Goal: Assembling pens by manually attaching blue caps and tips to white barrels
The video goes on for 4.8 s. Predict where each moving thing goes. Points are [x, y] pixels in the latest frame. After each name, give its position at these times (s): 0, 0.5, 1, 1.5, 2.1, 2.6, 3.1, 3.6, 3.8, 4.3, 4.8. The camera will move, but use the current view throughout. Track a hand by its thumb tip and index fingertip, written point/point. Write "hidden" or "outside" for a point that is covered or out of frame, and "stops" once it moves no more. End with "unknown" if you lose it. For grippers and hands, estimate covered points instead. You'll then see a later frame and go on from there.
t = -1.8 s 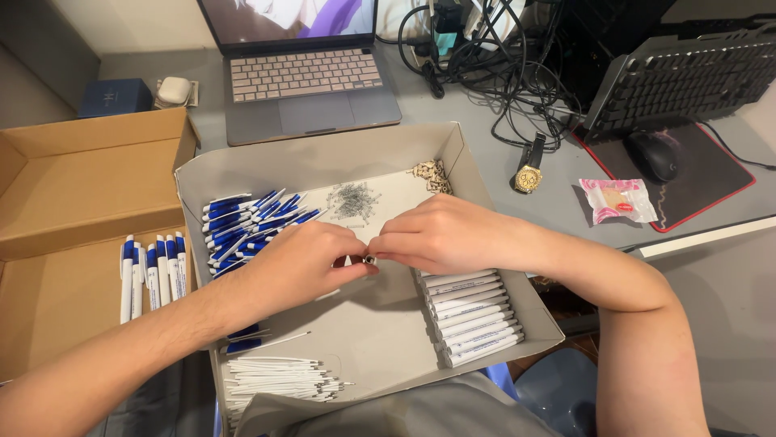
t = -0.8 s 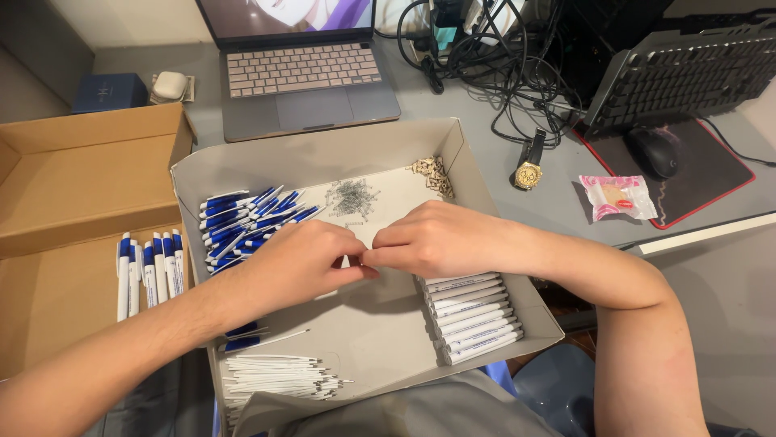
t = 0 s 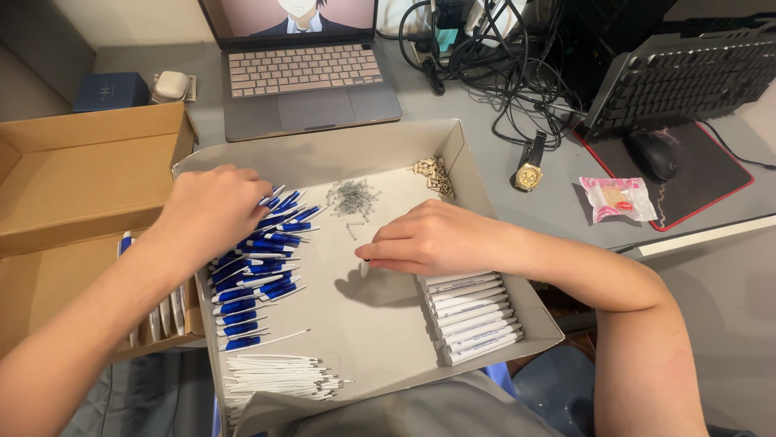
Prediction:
white pen barrel: [364, 267] [366, 264] [368, 264] [371, 263] [379, 237] [383, 238] [383, 244] [392, 249] [401, 249] [398, 257] [398, 257]
blue pen cap with clip: hidden hidden hidden [284, 194] [343, 244] [349, 242] [354, 246] [361, 251] [362, 255] [365, 263] [339, 271]
left hand: [257, 210]/[257, 206] [259, 208]/[255, 198] [261, 205]/[262, 192] [285, 202]/[293, 189] [331, 262]/[346, 230] [336, 258]/[346, 230] [331, 263]/[352, 235] [344, 269]/[362, 239] [347, 269]/[363, 245] [356, 276]/[372, 251] [338, 283]/[355, 263]
right hand: [374, 261]/[362, 258] [374, 256]/[368, 252] [374, 260]/[372, 257] [378, 263]/[370, 262] [392, 237]/[360, 218] [395, 238]/[370, 227] [396, 243]/[370, 231] [387, 259]/[366, 237] [386, 264]/[381, 241] [387, 269]/[393, 257] [406, 274]/[385, 239]

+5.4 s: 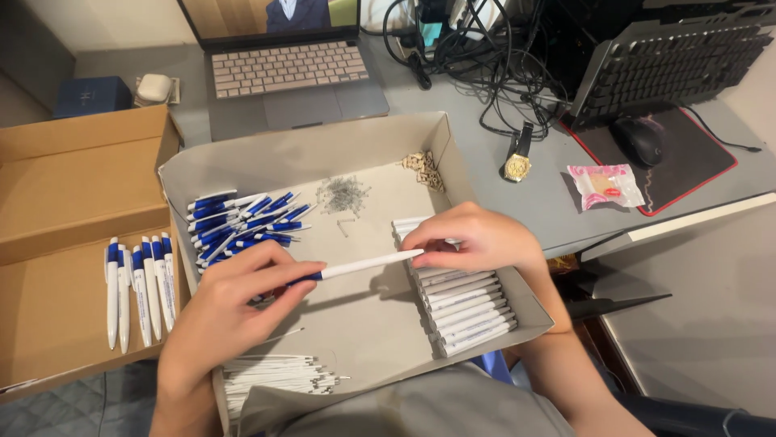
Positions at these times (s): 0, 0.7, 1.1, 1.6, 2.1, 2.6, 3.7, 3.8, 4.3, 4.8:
left hand: [309, 284]/[324, 269] [325, 290]/[337, 271] [327, 289]/[340, 270] [323, 283]/[335, 270] [322, 282]/[334, 272] [328, 288]/[336, 275] [318, 278]/[336, 271] [320, 280]/[336, 270] [330, 297]/[339, 277] [324, 286]/[337, 275]
right hand: [417, 264]/[407, 253] [414, 259]/[410, 259] [415, 260]/[423, 265] [418, 255]/[422, 263] [414, 255]/[411, 255] [414, 257]/[425, 265] [415, 267]/[419, 258] [413, 265]/[418, 256] [416, 250]/[418, 258] [418, 242]/[426, 260]

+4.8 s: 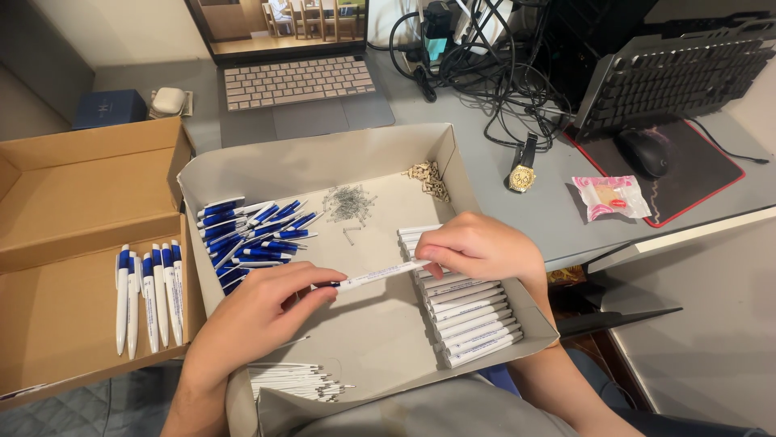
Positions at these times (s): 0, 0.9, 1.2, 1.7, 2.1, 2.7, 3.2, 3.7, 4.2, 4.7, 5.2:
left hand: [330, 293]/[344, 283] [335, 304]/[346, 286] [335, 305]/[346, 287] [335, 302]/[346, 287] [332, 297]/[344, 292] [339, 310]/[347, 291] [336, 301]/[344, 291] [338, 304]/[344, 294] [339, 307]/[344, 294] stops
right hand: [424, 251]/[431, 269] [419, 264]/[444, 274] [421, 261]/[441, 278] [422, 260]/[439, 279] [419, 278]/[423, 271] [419, 267]/[440, 280] [423, 281]/[423, 269] [419, 276]/[437, 278] [422, 268]/[437, 285] [417, 274]/[418, 277] [419, 276]/[442, 282]

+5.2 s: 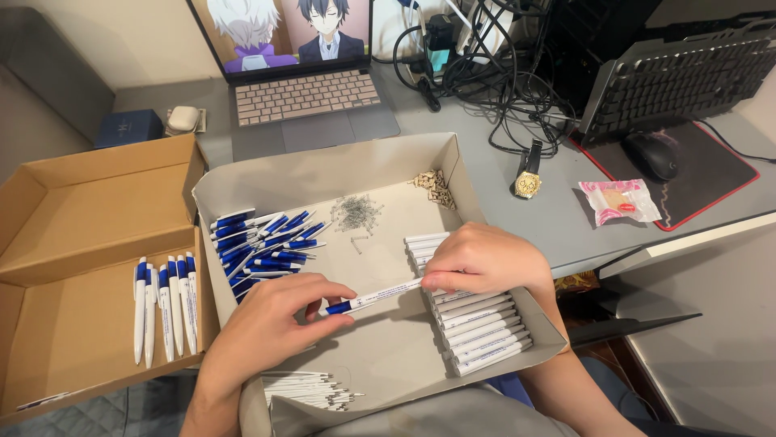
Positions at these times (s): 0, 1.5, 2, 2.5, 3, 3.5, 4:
white pen barrel: [388, 293] [153, 330] [152, 316] stops
blue pen cap with clip: [337, 308] [144, 277] hidden hidden hidden hidden hidden
left hand: [349, 320]/[351, 302] [168, 271]/[152, 275] [170, 259]/[149, 273] [249, 249]/[236, 253] [299, 296]/[294, 294] [307, 343]/[301, 336] [297, 375]/[296, 370]
right hand: [424, 283]/[447, 290] [441, 216]/[460, 220] [438, 224]/[455, 236] [435, 235]/[451, 247] [424, 247]/[443, 255] stops

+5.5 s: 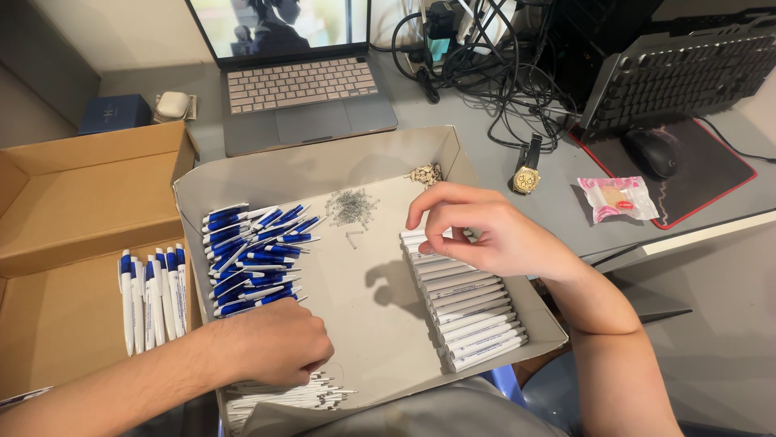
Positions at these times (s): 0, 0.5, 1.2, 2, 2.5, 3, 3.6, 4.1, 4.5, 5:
left hand: [298, 359]/[295, 369] [297, 359]/[294, 369] [329, 350]/[317, 351] [346, 267]/[352, 265] [335, 245]/[338, 251] [349, 251]/[345, 256] [346, 247]/[348, 248] [342, 248]/[348, 250] [341, 246]/[347, 245] [344, 235]/[344, 230]
right hand: [425, 242]/[443, 252] [424, 242]/[444, 254] [428, 240]/[439, 255] [432, 236]/[433, 244] [427, 245]/[430, 252] [420, 248]/[428, 253] [423, 248]/[426, 257] [422, 253]/[427, 259] [419, 254]/[428, 260] [415, 255]/[429, 259]

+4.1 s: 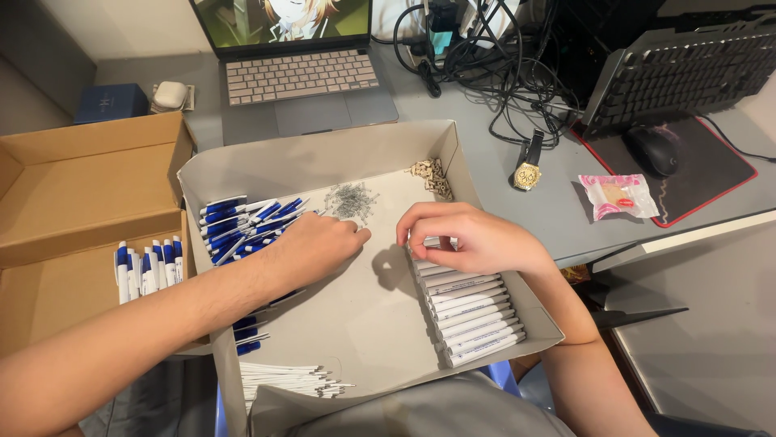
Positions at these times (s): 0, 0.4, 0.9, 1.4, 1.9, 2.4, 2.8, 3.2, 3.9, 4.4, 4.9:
left hand: [339, 245]/[346, 247] [338, 242]/[344, 242] [342, 231]/[342, 227] [341, 228]/[347, 220] [343, 231]/[348, 227] [340, 231]/[348, 223] [359, 253]/[373, 241] [373, 257]/[388, 252] [393, 253]/[392, 246] [380, 263]/[373, 256] [370, 246]/[364, 243]

